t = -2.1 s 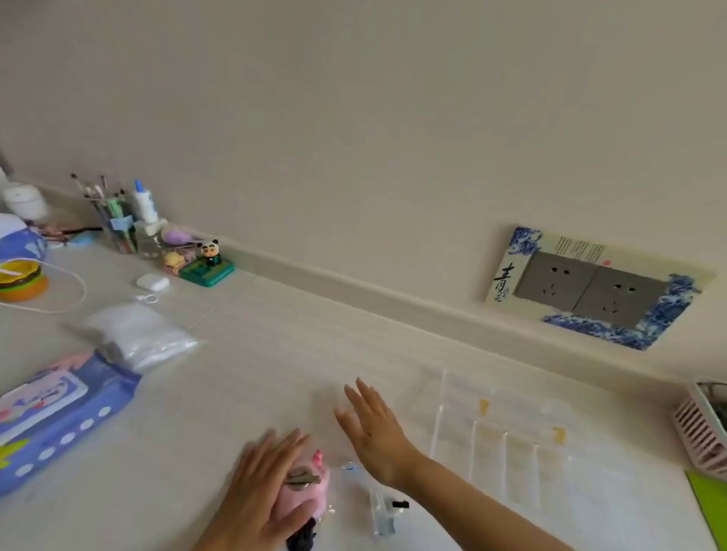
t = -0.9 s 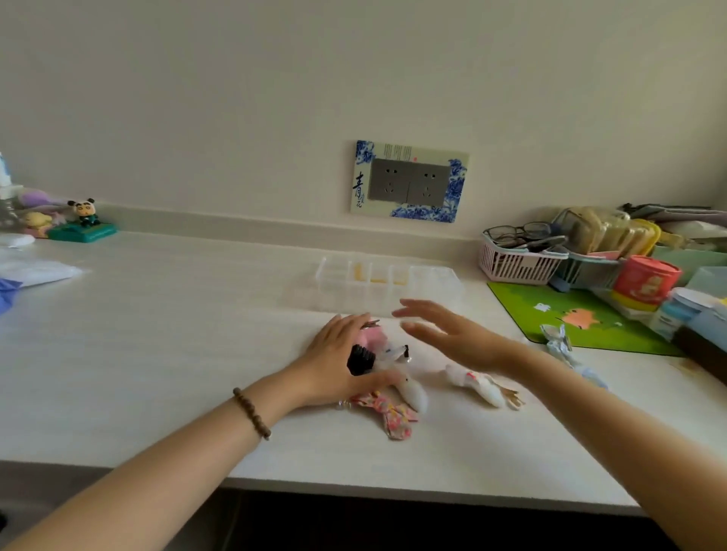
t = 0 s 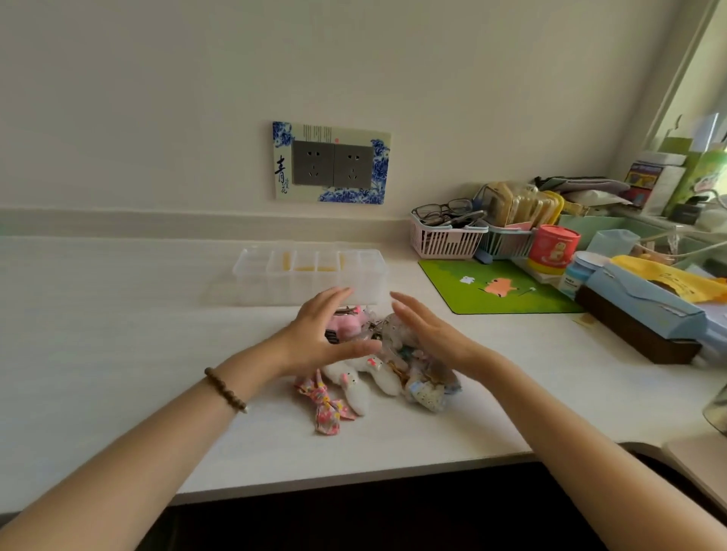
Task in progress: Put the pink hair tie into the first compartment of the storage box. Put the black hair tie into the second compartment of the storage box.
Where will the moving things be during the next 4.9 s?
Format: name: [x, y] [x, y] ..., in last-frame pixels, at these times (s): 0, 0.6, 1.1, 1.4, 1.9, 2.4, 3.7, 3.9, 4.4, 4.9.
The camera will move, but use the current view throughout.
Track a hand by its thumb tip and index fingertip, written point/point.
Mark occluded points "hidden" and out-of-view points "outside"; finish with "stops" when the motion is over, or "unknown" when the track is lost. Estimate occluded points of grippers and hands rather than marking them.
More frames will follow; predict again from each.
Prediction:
pink plush hair clip: [346, 323] [296, 316] [273, 315] [276, 320] [269, 317] [251, 234] [231, 269] stops
black claw hair clip: [332, 336] [296, 344] [269, 350] [253, 354] [253, 354] [253, 354] [253, 354] [251, 344] [273, 273] [279, 263]
white fluffy rabbit hair clip: [378, 370] [310, 358] [289, 369] stops
white fluffy rabbit hair clip: [350, 385] [300, 380] [267, 384] stops
pink floral bow: [324, 402] [292, 398] [249, 408] stops
blue-trimmed gray lace bow: [398, 336] hidden hidden hidden [324, 335] stops
blue-trimmed lace bow with star: [431, 389] [352, 400] [339, 385] stops
left hand: [379, 348]/[357, 284] [316, 430]/[314, 304] [300, 336]/[289, 284] [289, 311]/[281, 288] [290, 311]/[284, 296] [226, 233]/[236, 231] [256, 337]/[266, 318] [259, 347]/[265, 335] [268, 261]/[279, 275] [259, 287]/[266, 271]
right hand: [391, 307]/[386, 293] [311, 374]/[329, 316] [303, 301]/[304, 295] [310, 304]/[299, 310] [297, 298]/[291, 299] [258, 245]/[269, 224] [295, 269]/[285, 267] [298, 279]/[289, 279] [273, 290]/[275, 266] [276, 268]/[288, 262]

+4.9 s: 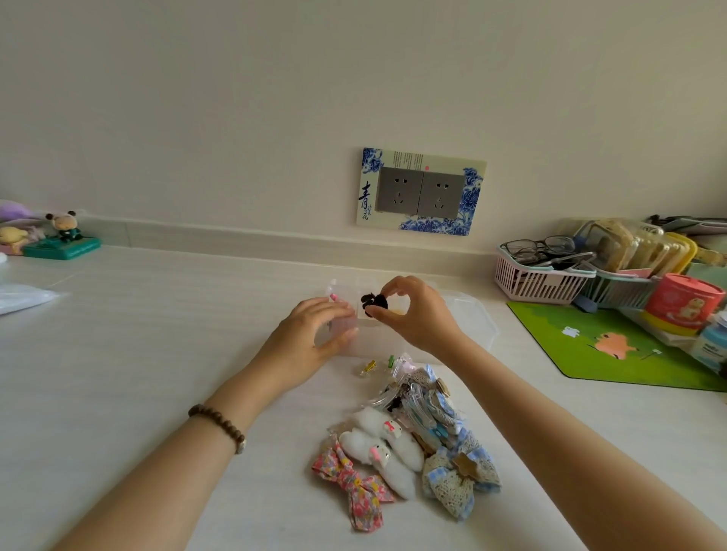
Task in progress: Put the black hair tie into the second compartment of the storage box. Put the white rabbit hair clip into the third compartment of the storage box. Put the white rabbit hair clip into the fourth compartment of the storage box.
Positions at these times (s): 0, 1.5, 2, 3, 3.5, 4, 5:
black claw hair clip: [375, 302] [376, 333] stops
white fluffy rabbit hair clip: [390, 435] [390, 435] [405, 451] [413, 307] [393, 311] [397, 338] hidden
small translucent hair clip: hidden hidden hidden [361, 404] [361, 404] [361, 404] [402, 340]
left hand: [358, 331]/[357, 309] [372, 438]/[373, 425] [379, 439]/[380, 431] [394, 336]/[381, 302] [393, 355]/[376, 319] [389, 345]/[379, 312] [397, 347]/[403, 340]
right hand: [369, 307]/[380, 300] [383, 385]/[386, 383] [385, 410]/[387, 394] [409, 299]/[414, 277] [388, 294]/[394, 299] [392, 291]/[388, 320] [409, 347]/[404, 337]

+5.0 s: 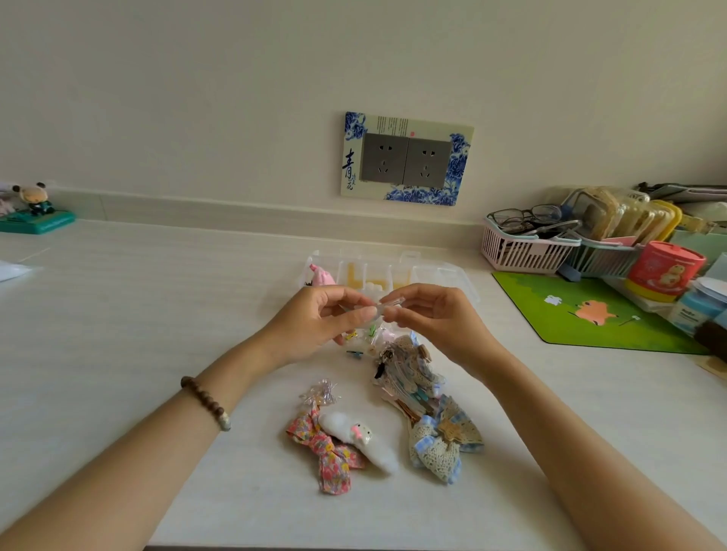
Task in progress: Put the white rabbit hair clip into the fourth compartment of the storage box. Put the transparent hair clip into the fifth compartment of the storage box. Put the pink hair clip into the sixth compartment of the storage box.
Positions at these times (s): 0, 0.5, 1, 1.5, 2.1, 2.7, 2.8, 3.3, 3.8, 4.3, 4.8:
small translucent hair clip: [381, 307] [405, 301] hidden hidden hidden hidden hidden hidden hidden hidden hidden
clear hair clip with star: hidden hidden hidden hidden [424, 268] [405, 280] [404, 289] hidden hidden hidden hidden
pale pink translucent hair clip: hidden hidden hidden [396, 403] [396, 403] [396, 390] [392, 384] [392, 386] [399, 313] [408, 281] hidden
left hand: [373, 312]/[380, 306] [360, 298]/[364, 283] [402, 359]/[401, 345] [399, 376]/[398, 360] [400, 362]/[396, 345] [395, 388]/[396, 376] [398, 378]/[396, 370] [404, 394]/[406, 373] [389, 315]/[381, 323] [376, 317]/[376, 281] [381, 320]/[379, 283]
right hand: [386, 313]/[381, 303] [399, 269]/[404, 272] [418, 306]/[411, 308] [412, 321]/[407, 321] [431, 251]/[441, 253] [400, 256]/[406, 260] [398, 262]/[402, 267] [412, 292]/[401, 295] [417, 319]/[407, 310] [404, 261]/[406, 260] [423, 337]/[418, 331]

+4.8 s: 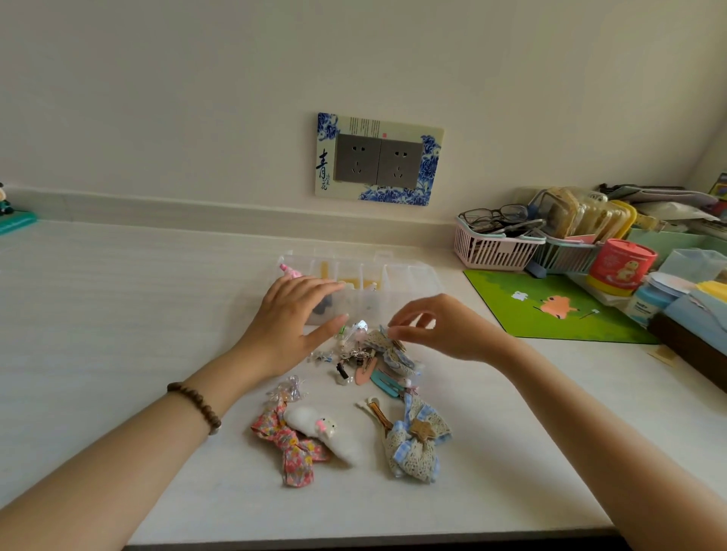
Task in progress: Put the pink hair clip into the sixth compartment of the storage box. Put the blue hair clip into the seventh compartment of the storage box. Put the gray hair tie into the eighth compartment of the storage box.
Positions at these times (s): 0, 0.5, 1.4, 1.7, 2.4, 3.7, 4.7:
blue-trimmed gray lace bow: [393, 353] [398, 352] [402, 287] [401, 292] [401, 296] hidden hidden
blue-trimmed lace bow with star: [417, 437] [417, 437] [417, 437] [417, 437] [416, 429] [401, 285] [399, 285]
left hand: [347, 316]/[348, 281] [348, 316]/[346, 282] [352, 318]/[347, 281] [352, 318]/[346, 280] [431, 458]/[445, 420] [374, 312]/[363, 281] [364, 335]/[353, 339]
right hand: [390, 333]/[387, 327] [387, 352]/[401, 336] [398, 265]/[400, 294] [400, 264]/[390, 283] [454, 338]/[430, 356] [401, 266]/[396, 284] [374, 323]/[368, 315]

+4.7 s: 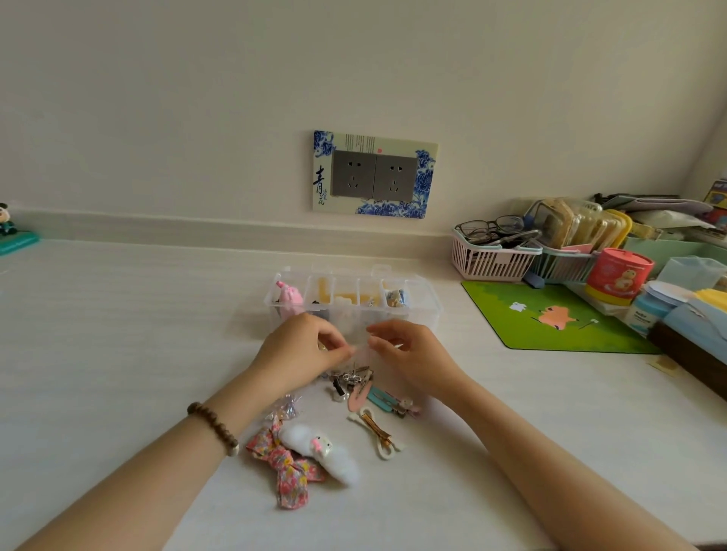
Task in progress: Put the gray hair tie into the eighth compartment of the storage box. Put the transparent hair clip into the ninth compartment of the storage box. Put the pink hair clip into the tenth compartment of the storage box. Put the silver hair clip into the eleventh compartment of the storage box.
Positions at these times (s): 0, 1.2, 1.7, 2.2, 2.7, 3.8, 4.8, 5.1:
small yellow hair clip: hidden hidden [314, 354] [324, 310] [319, 281] hidden hidden hidden
silver metal hair clip: [359, 376] [359, 376] [359, 376] [359, 376] [359, 376] hidden [356, 339] [370, 378]
left hand: [360, 350]/[349, 354] [334, 340]/[338, 329] [326, 366]/[325, 355] [321, 300]/[321, 302] [295, 297]/[298, 300] [314, 312]/[315, 306] [325, 321]/[328, 319] [326, 319]/[329, 319]
right hand: [370, 337]/[364, 330] [364, 314]/[353, 329] [354, 335]/[345, 335] [329, 316]/[328, 311] [326, 275]/[327, 271] [335, 382]/[324, 367] [357, 338]/[352, 322] [369, 350]/[364, 336]

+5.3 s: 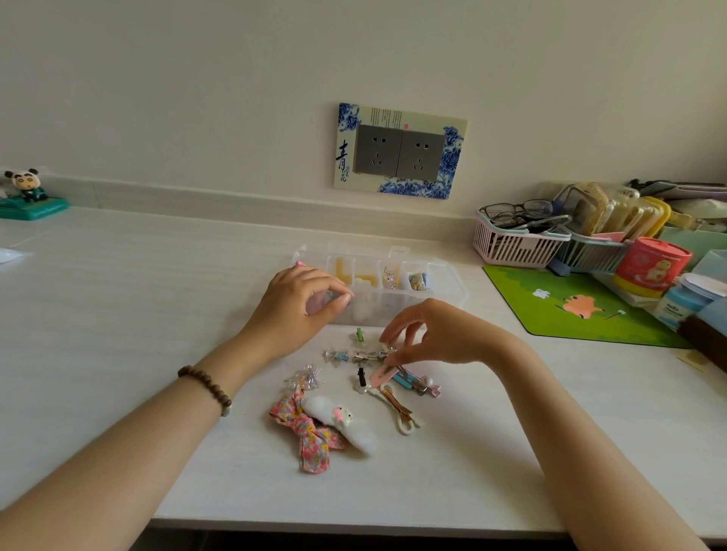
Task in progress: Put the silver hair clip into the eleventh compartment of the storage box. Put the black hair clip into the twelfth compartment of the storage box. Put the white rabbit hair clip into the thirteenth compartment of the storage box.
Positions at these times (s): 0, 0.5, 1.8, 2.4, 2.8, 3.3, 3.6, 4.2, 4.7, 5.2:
white fluffy rabbit hair clip: [340, 420] [340, 420] [340, 420] [340, 420] [341, 418] [355, 348] [375, 253] [366, 303] hidden hidden
pink floral bow: [306, 428] [306, 428] [306, 428] [306, 428] [306, 428] [306, 428] [306, 428] [306, 428] [312, 437] [342, 311]
silver metal hair clip: [389, 353] [408, 275] [391, 278] stops
small black hair clip: [361, 377] [361, 377] [363, 357] [338, 279] hidden hidden hidden hidden hidden hidden
left hand: [348, 293]/[352, 295] [349, 293]/[351, 293] [344, 290]/[349, 286] [331, 293]/[328, 263] [324, 283]/[330, 269] [329, 285]/[334, 279] [331, 287]/[337, 275] [331, 284]/[336, 274] [313, 427]/[325, 393] [346, 330]/[328, 317]
right hand: [387, 357]/[376, 340] [401, 268]/[403, 255] [360, 366]/[363, 354] [350, 260]/[355, 256] [330, 412]/[319, 385] [348, 329]/[350, 319] [379, 230]/[378, 226] [353, 263]/[363, 292] [361, 315]/[343, 332] [359, 311]/[357, 295]

